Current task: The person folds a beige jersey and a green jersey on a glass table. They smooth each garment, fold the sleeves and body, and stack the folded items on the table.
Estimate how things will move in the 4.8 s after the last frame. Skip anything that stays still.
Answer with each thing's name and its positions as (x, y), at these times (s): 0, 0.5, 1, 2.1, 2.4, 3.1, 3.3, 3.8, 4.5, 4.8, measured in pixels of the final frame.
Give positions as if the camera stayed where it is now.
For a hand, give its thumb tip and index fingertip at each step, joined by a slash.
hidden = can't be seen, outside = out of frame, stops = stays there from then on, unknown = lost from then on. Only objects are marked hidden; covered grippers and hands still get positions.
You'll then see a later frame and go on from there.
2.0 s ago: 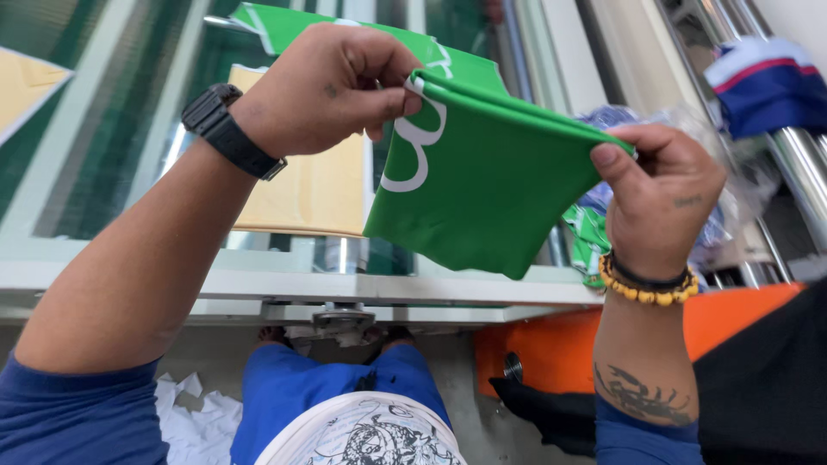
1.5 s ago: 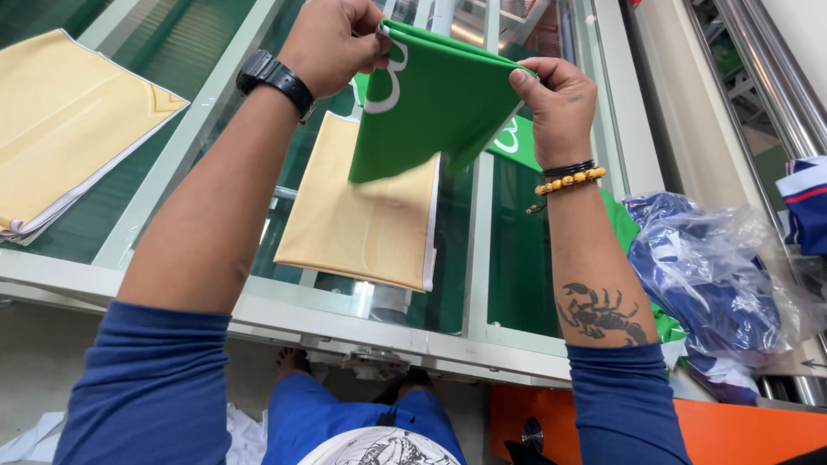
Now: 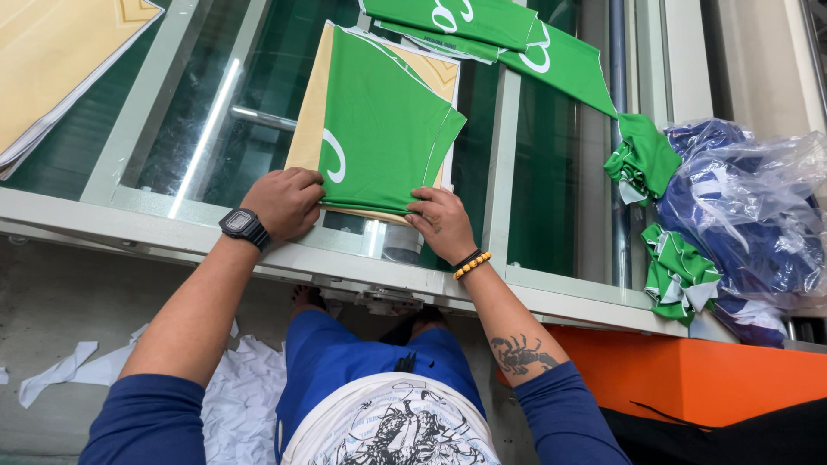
green jersey piece with white "Co" lettering: (384, 129) (386, 128) (387, 128) (383, 133) (377, 111) (384, 77) (379, 82) (380, 104) (316, 117) (315, 121)
beige jersey: (311, 123) (311, 123) (315, 122) (398, 184) (388, 162) (389, 130) (389, 134) (381, 159) (369, 152) (368, 154)
left hand: (316, 203)/(317, 194) (313, 206)/(318, 192) (315, 196)/(321, 185) (340, 167)/(335, 164) (344, 114)/(339, 112) (373, 102)/(373, 72) (374, 115)/(370, 81) (369, 138)/(364, 100) (329, 143)/(299, 117) (326, 143)/(296, 132)
right hand: (409, 218)/(411, 209) (406, 223)/(410, 207) (410, 213)/(410, 206) (453, 174)/(456, 169) (435, 124)/(438, 124) (405, 119)/(416, 74) (398, 130)/(407, 90) (396, 155)/(404, 111) (440, 201)/(448, 166) (432, 163)/(435, 148)

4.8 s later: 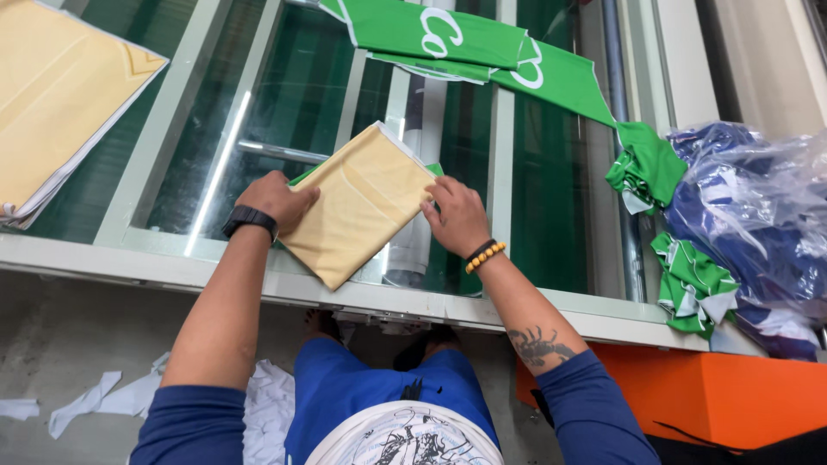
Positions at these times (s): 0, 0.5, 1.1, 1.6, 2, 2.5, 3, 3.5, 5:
green jersey piece with white "Co" lettering: (302, 177) (357, 232) (356, 148) (366, 226) (363, 220) (362, 260) (366, 263) (345, 189) hidden
beige jersey: (358, 204) (377, 268) (350, 188) (353, 183) (351, 185) (352, 219) (356, 225) (365, 216) (357, 208)
left hand: (315, 197)/(285, 188) (328, 258)/(330, 248) (313, 180)/(318, 163) (327, 237)/(330, 226) (318, 229)/(325, 215) (305, 270)/(313, 248) (311, 278)/(318, 260) (311, 205)/(308, 197) (335, 210)/(339, 176)
right hand: (422, 208)/(425, 192) (384, 230)/(346, 204) (415, 155)/(394, 144) (391, 243)/(391, 204) (404, 214)/(391, 198) (422, 251)/(407, 238) (423, 255)/(413, 247) (415, 202)/(415, 202) (367, 249)/(361, 189)

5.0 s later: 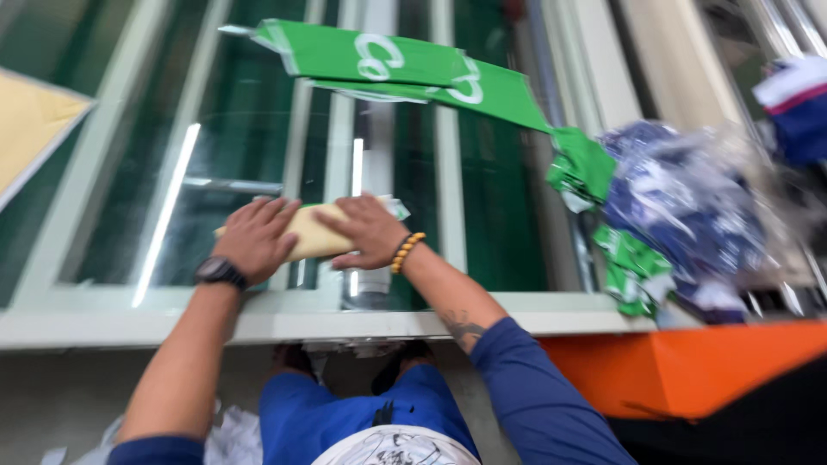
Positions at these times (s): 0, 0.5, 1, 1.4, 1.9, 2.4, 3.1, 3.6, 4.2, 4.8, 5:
beige jersey: (314, 230) (425, 196) (544, 215) (564, 239) stops
beige jersey with green collar and logo: (32, 123) (32, 123) (32, 123) (32, 123) (32, 123) (32, 123) (32, 123) outside (1, 234) (156, 281) (151, 283)
left hand: (293, 236)/(293, 201) (351, 244)/(351, 199) (341, 301)/(326, 257) (344, 310)/(332, 266) (346, 257)/(338, 244) (355, 102)/(348, 84) (96, 261)/(55, 254) (9, 316)/(2, 324) (141, 229)/(126, 233) (361, 307)/(363, 294) (364, 311)/(362, 292)
right hand: (331, 268)/(315, 210) (433, 236)/(445, 194) (525, 244)/(563, 223) (522, 242)/(565, 213) (525, 232)/(561, 200) (524, 237)/(559, 205) unknown

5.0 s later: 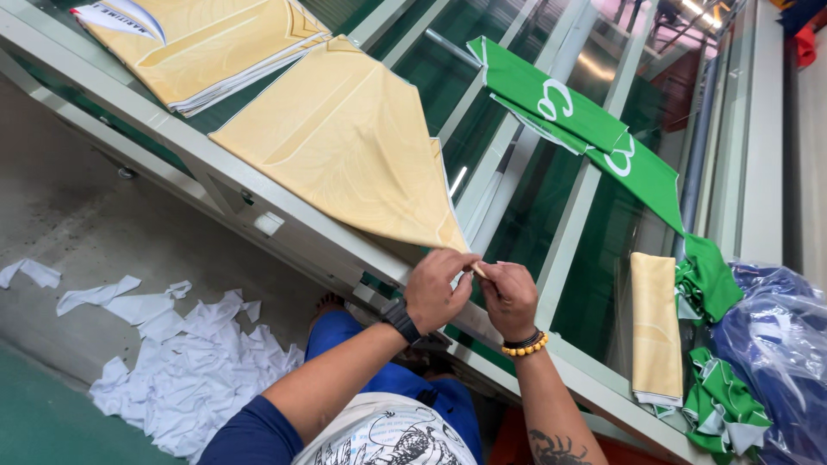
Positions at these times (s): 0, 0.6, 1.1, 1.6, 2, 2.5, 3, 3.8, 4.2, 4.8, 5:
beige jersey with green collar and logo: (342, 145) (391, 173) (493, 139) (523, 138) (532, 236) (503, 227) (530, 200) (503, 229) (523, 190) (499, 235) (499, 237)
left hand: (466, 275)/(475, 258) (264, 185)/(274, 178) unknown
right hand: (481, 275)/(481, 264) (581, 285)/(589, 278) outside (734, 179)/(740, 169) (609, 226)/(615, 219) (576, 391)/(578, 379) (576, 381)/(581, 369) (602, 384)/(603, 374) (795, 306)/(799, 302) (593, 267)/(591, 263) (513, 273)/(514, 267)

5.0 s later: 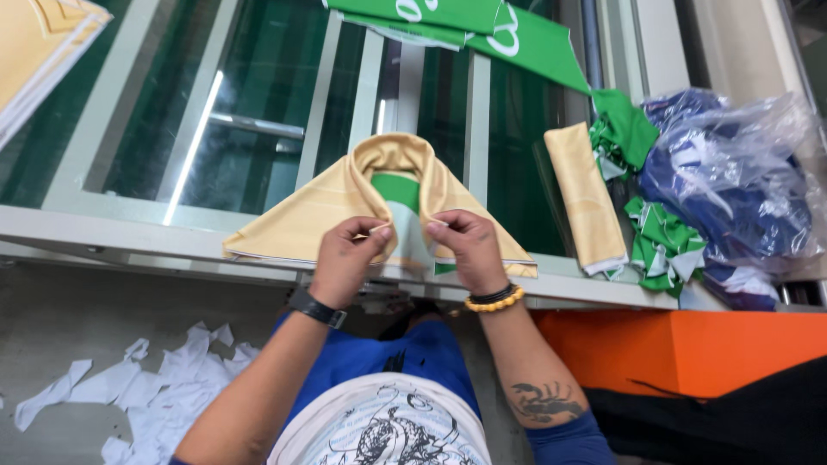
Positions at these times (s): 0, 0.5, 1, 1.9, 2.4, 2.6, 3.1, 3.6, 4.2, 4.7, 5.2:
beige jersey with green collar and logo: (388, 207) (390, 210) (395, 211) (501, 150) (494, 188) (448, 153) (419, 135) (411, 146) (395, 142) stops
green jersey piece with white "Elegance" lettering: (623, 132) (623, 132) (623, 132) (623, 132) (623, 132) (623, 132) (623, 132) (623, 132) (651, 123) (649, 132) (621, 128)
crumpled green jersey piece with white trim: hidden hidden hidden hidden hidden hidden hidden hidden (608, 142) (606, 152) (583, 166)
left hand: (383, 230)/(384, 226) (401, 258)/(407, 246) (395, 248)/(406, 234) (390, 99)/(366, 57) (296, 72)/(280, 30) (337, 16)/outside (337, 191)/(344, 188) (326, 220)/(327, 214) (318, 228)/(322, 205) (322, 236)/(323, 212) (327, 238)/(326, 216)
right hand: (435, 225)/(435, 218) (415, 252)/(415, 244) (424, 255)/(432, 247) (701, 163)/(707, 169) (774, 76)/(776, 68) (631, 24)/(634, 20) (485, 206)/(489, 193) (465, 238)/(469, 229) (616, 168)/(639, 151) (663, 138)/(664, 136) (649, 106)/(649, 101)

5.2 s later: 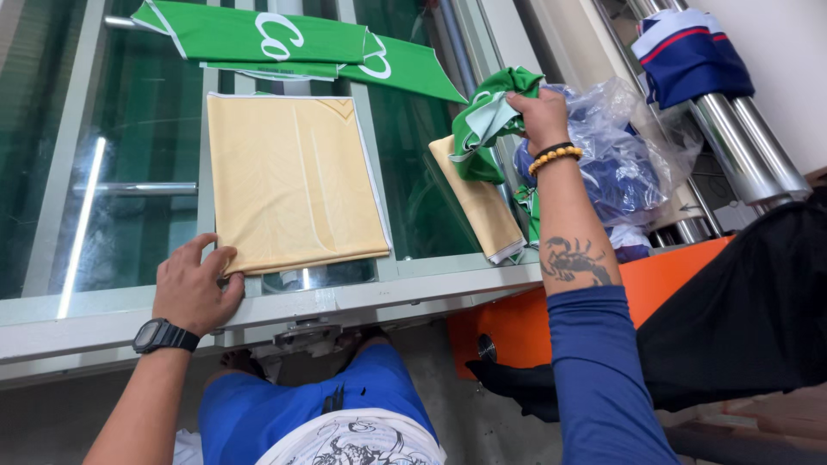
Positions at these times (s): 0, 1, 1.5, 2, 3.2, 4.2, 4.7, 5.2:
green jersey piece with white "Elegance" lettering: (491, 116) (297, 194) (289, 218) (313, 184) (280, 210) (224, 247) (270, 186) (266, 12)
left hand: (237, 275)/(232, 253) (258, 213)/(287, 193) (291, 214)/(274, 167) (339, 191)/(298, 164) (219, 121)/(189, 102) (373, 287)/(363, 283) (164, 193)/(187, 182) unknown
right hand: (513, 96)/(513, 92) (394, 153)/(373, 138) (378, 173)/(359, 168) (378, 108)/(363, 110) (406, 143)/(401, 154) (383, 196)/(375, 194) (452, 124)/(453, 115) outside

